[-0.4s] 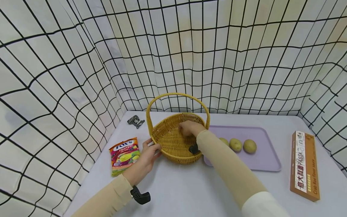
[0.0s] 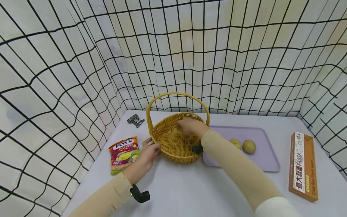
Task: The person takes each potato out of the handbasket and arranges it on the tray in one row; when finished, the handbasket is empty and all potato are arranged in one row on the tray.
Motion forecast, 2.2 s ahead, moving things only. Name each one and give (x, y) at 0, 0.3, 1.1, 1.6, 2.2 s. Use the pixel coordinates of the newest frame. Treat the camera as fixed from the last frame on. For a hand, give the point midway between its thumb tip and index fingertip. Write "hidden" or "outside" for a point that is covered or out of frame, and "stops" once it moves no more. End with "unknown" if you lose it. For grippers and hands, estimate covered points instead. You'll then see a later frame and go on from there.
yellow-brown potato: (182, 128) (181, 128) (199, 131) (243, 135) (263, 142)
right hand: (174, 130) (174, 131) (190, 136) (230, 140) (250, 143)

